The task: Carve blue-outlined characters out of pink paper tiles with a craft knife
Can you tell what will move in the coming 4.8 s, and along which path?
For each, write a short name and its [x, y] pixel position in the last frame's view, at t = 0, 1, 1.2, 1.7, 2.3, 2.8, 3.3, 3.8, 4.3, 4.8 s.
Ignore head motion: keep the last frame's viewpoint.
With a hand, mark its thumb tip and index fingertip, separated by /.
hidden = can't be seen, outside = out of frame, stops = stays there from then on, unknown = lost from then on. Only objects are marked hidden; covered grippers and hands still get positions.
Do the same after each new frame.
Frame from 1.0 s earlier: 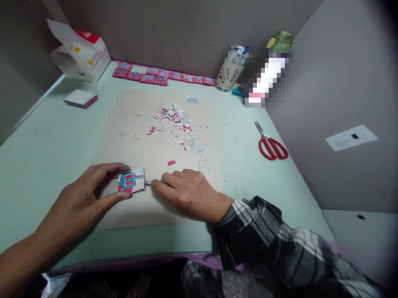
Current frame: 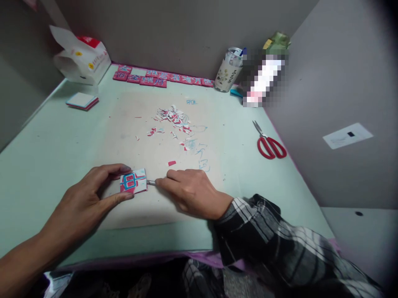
pink paper tile with blue-outlined character: [134, 181] [133, 182] [134, 183] [134, 183] [134, 187] [135, 194] stops
silver craft knife: [153, 183] [153, 182] [153, 182] [152, 181] [153, 183] [165, 186] [172, 185] [161, 195] stops
larger pink and white paper offcut: hidden hidden hidden hidden hidden [114, 174] [141, 174] [165, 175] [186, 176] [186, 176]
left hand: [131, 189]/[125, 172] [132, 188]/[127, 173] [133, 189]/[128, 172] [134, 189]/[128, 172] [132, 179]/[135, 186] [105, 166]/[113, 173] [144, 199]/[135, 181] [139, 195]/[141, 178] stops
right hand: [170, 186]/[161, 187] [163, 184]/[157, 184] [165, 186]/[160, 184] [161, 184]/[156, 183] [163, 186]/[156, 185] [174, 190]/[165, 190] [181, 191]/[173, 187] [172, 199]/[165, 197] stops

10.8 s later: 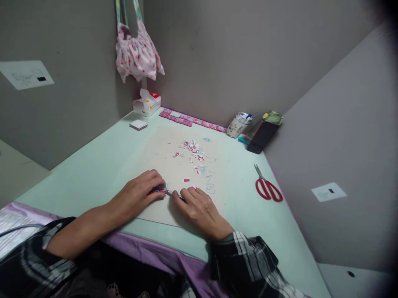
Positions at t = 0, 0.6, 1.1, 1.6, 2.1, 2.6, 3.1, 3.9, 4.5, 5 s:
pink paper tile with blue-outlined character: [158, 190] [159, 190] [156, 189] [156, 189] [151, 192] stops
silver craft knife: [170, 193] [170, 195] [187, 187] [250, 214] [193, 202] [173, 202] [162, 199] stops
left hand: [163, 192]/[163, 191] [165, 186]/[161, 189] [167, 161]/[167, 160] [124, 194]/[120, 195] [153, 194]/[156, 177] [152, 199]/[154, 186] [154, 196]/[150, 193] stops
right hand: [181, 199]/[175, 197] [181, 201]/[174, 198] [192, 193]/[187, 191] [243, 198]/[236, 198] [194, 211]/[193, 197] [177, 213]/[172, 208] [169, 215]/[164, 203] stops

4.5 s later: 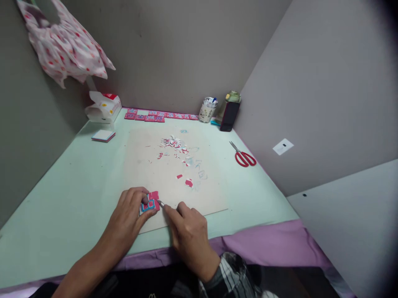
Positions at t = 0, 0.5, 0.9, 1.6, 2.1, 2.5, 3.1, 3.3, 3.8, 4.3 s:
silver craft knife: [162, 204] [163, 203] [161, 200] [161, 198] [161, 197] [161, 196] [176, 193] [166, 184] [178, 174] [170, 193]
left hand: [155, 205]/[148, 205] [155, 206]/[149, 205] [154, 205]/[148, 205] [154, 204]/[148, 205] [156, 206]/[149, 205] [156, 206]/[149, 204] [153, 208]/[146, 195] [146, 209]/[145, 194] [142, 210]/[141, 194] [148, 208]/[142, 191]
right hand: [176, 218]/[164, 206] [176, 216]/[165, 207] [175, 215]/[165, 205] [175, 214]/[164, 203] [171, 209]/[162, 202] [170, 208]/[162, 202] [172, 200]/[176, 181] [167, 186]/[170, 174] [178, 180]/[174, 175] [177, 199]/[170, 191]

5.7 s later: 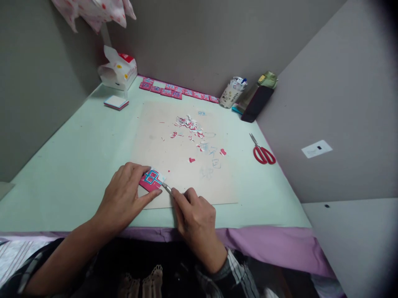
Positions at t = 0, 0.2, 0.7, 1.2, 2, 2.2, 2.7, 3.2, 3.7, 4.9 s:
left hand: [157, 186]/[150, 172] [157, 186]/[150, 172] [156, 185]/[150, 171] [157, 185]/[151, 172] [159, 183]/[152, 171] [157, 184]/[153, 171] [155, 184]/[150, 178] stops

